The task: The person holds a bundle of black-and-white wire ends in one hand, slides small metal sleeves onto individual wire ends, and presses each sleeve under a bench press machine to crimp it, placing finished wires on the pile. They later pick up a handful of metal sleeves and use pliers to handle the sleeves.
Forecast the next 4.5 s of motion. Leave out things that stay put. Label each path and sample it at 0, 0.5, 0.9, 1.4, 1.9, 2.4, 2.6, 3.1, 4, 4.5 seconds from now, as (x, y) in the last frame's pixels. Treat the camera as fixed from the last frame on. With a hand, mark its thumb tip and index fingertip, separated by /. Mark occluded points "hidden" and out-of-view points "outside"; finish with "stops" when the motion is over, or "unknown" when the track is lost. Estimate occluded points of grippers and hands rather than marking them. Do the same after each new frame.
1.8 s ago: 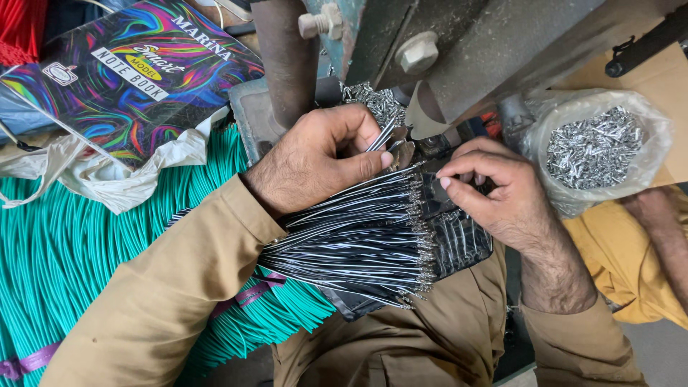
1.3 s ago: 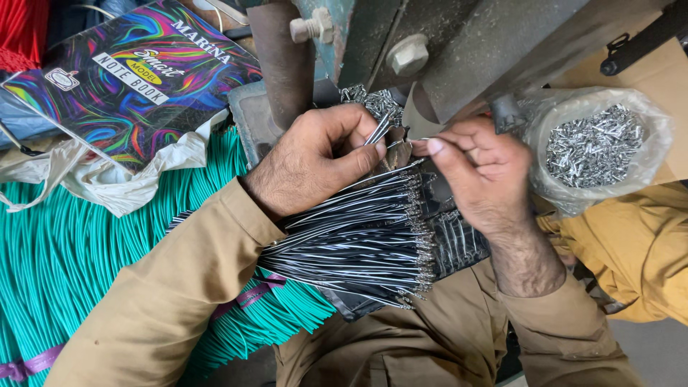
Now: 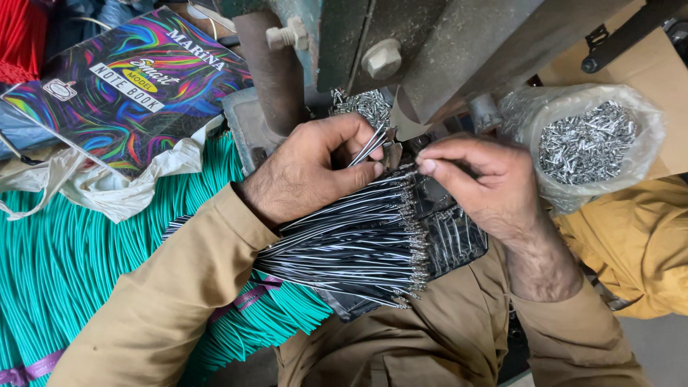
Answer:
left hand: (379, 170)/(372, 159) (374, 154)/(368, 149) (375, 156)/(374, 152) (373, 150)/(369, 151) (371, 150)/(367, 153) (376, 151)/(374, 147) (374, 152)/(371, 142) (373, 152)/(371, 151) (378, 161)/(376, 152) (374, 151)/(372, 151)
right hand: (429, 165)/(424, 153) (441, 154)/(435, 137) (429, 142)/(436, 136) (410, 144)/(408, 138) (405, 147)/(405, 141) (449, 198)/(448, 189) (452, 170)/(442, 156) (415, 140)/(412, 135) (442, 226)/(436, 209) (443, 150)/(439, 145)

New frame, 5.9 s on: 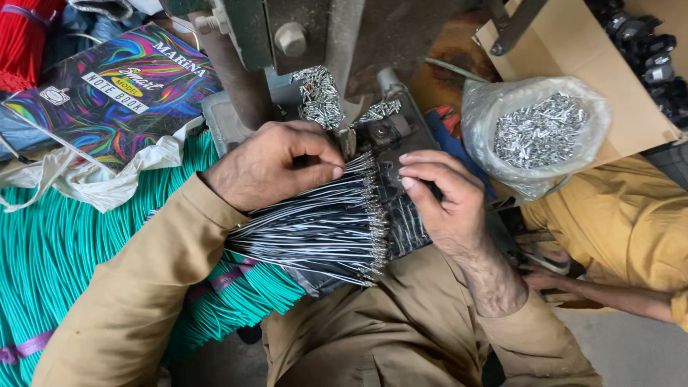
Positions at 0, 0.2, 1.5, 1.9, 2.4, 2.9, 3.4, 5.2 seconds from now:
black-and-white wire bundle with crimped metal terminals: (306, 224) (306, 224) (188, 347) (204, 320) hidden hidden hidden hidden
left hand: (337, 177)/(340, 170) (235, 201)/(270, 155) outside/(182, 381) (226, 322)/(205, 321) (185, 319)/(153, 315) (204, 318)/(199, 322) (180, 345)/(172, 346) (106, 338)/(45, 329)
right hand: (408, 178)/(406, 172) (400, 169)/(399, 162) (459, 124)/(456, 120) unknown

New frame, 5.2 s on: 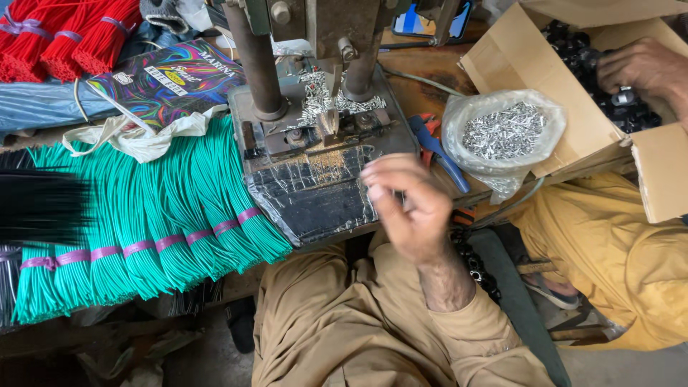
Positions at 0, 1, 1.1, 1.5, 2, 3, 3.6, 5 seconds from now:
black-and-white wire bundle with plain cut ends and purple tie: (39, 206) (345, 263) (351, 264) (353, 279) (351, 268) (402, 269) (384, 279) (363, 270)
red and blue wire-stripper pliers: (430, 145) (430, 145) (430, 145) (430, 145) (430, 145) (430, 145) (430, 145) (434, 185)
left hand: (122, 266)/(78, 249) (368, 256)/(358, 235) (379, 261)/(366, 240) (376, 289)/(374, 263) (373, 284)/(363, 241) (412, 281)/(401, 238) (406, 283)/(408, 256) (387, 282)/(385, 256)
right hand: (371, 191)/(369, 177) (339, 288)/(340, 263) (335, 283)/(339, 267) (351, 326)/(335, 304) (344, 312)/(340, 279) (370, 284)/(373, 259) (382, 319)/(365, 303) (452, 220)/(450, 195)

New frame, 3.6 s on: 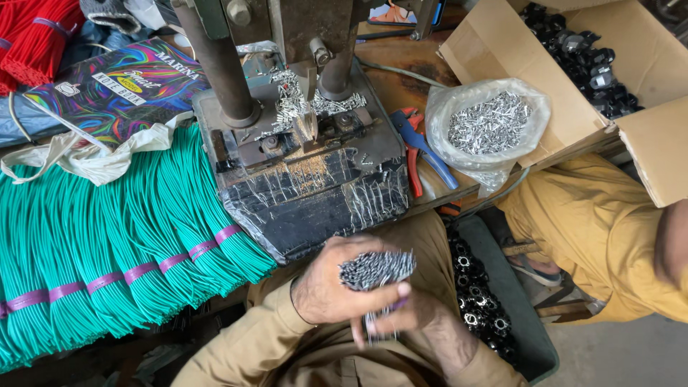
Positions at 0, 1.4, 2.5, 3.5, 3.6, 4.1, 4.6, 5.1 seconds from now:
black-and-white wire bundle with plain cut ends and purple tie: (376, 282) (355, 275) (360, 264) (381, 262) (385, 260) (373, 273) (375, 270) (382, 256)
red and blue wire-stripper pliers: (415, 146) (422, 184) (448, 225) (387, 235) (403, 212) (390, 209) (395, 227) (397, 225)
left hand: (400, 288)/(400, 258) (380, 285)/(376, 259) (384, 276)/(378, 247) (403, 273)/(400, 248) (403, 278)/(403, 250) (408, 271)/(406, 236) (406, 274)/(406, 256) (407, 272)/(410, 242)
right hand: (377, 321)/(359, 306) (440, 214)/(436, 189) (448, 246)/(443, 210) (429, 267)/(407, 232) (430, 258)/(411, 224) (426, 247)/(405, 221) (438, 255)/(415, 231) (436, 255)/(419, 230)

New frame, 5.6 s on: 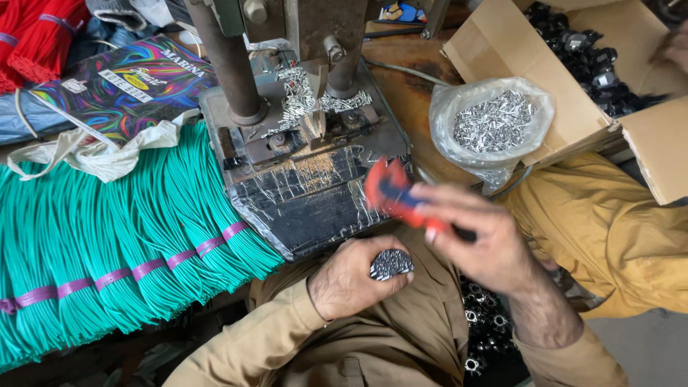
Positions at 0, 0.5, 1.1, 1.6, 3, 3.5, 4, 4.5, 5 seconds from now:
black-and-white wire bundle with plain cut ends and purple tie: (389, 266) (388, 282) (376, 302) (343, 264) (330, 270) (320, 256) (331, 260) (325, 260) (319, 266)
red and blue wire-stripper pliers: (406, 201) (521, 102) (528, 111) stops
left hand: (409, 279)/(405, 255) (409, 295)/(406, 277) (407, 296)/(400, 278) (373, 252)/(363, 244) (353, 253)/(342, 244) (344, 246)/(298, 193) (358, 261)/(353, 233) (357, 255)/(342, 242) (361, 274)/(348, 258)
right hand: (433, 234)/(420, 210) (527, 123)/(525, 101) (364, 329)/(350, 281) (355, 315)/(349, 273) (332, 310)/(326, 273) (325, 315)/(320, 286) (362, 306)/(350, 285) (353, 295)/(349, 275) (416, 238)/(414, 216)

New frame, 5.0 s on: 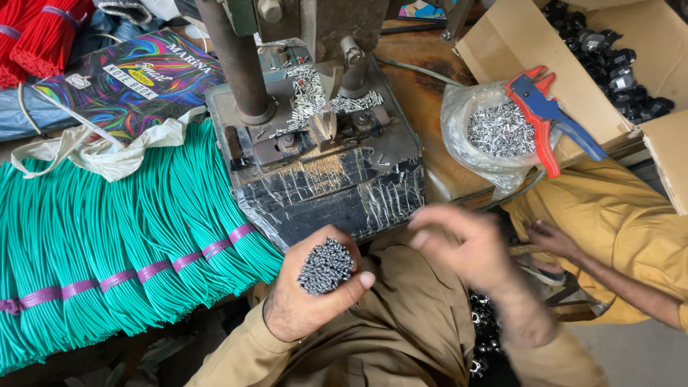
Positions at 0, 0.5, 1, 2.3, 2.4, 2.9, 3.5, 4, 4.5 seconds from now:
black-and-white wire bundle with plain cut ends and purple tie: (326, 269) (354, 267) (368, 244) (393, 263) (390, 272) (375, 271) (392, 286) (382, 289) (366, 289)
red and blue wire-stripper pliers: (545, 115) (544, 108) (459, 207) (400, 239) (371, 268) (395, 252) (383, 268) (517, 112) (536, 105)
left hand: (369, 278)/(355, 262) (385, 285)/(378, 255) (394, 257)/(390, 229) (420, 285)/(422, 242) (422, 287)/(407, 227) (412, 278)/(415, 254) (419, 296)/(417, 254) (410, 303)/(397, 284) (409, 298)/(393, 285)
right hand: (423, 241)/(422, 218) (541, 128)/(565, 95) (470, 254)/(463, 191) (431, 267)/(404, 246) (427, 274)/(401, 257) (447, 271)/(425, 247) (436, 284)/(411, 269) (518, 144)/(515, 116) (430, 300)/(410, 248)

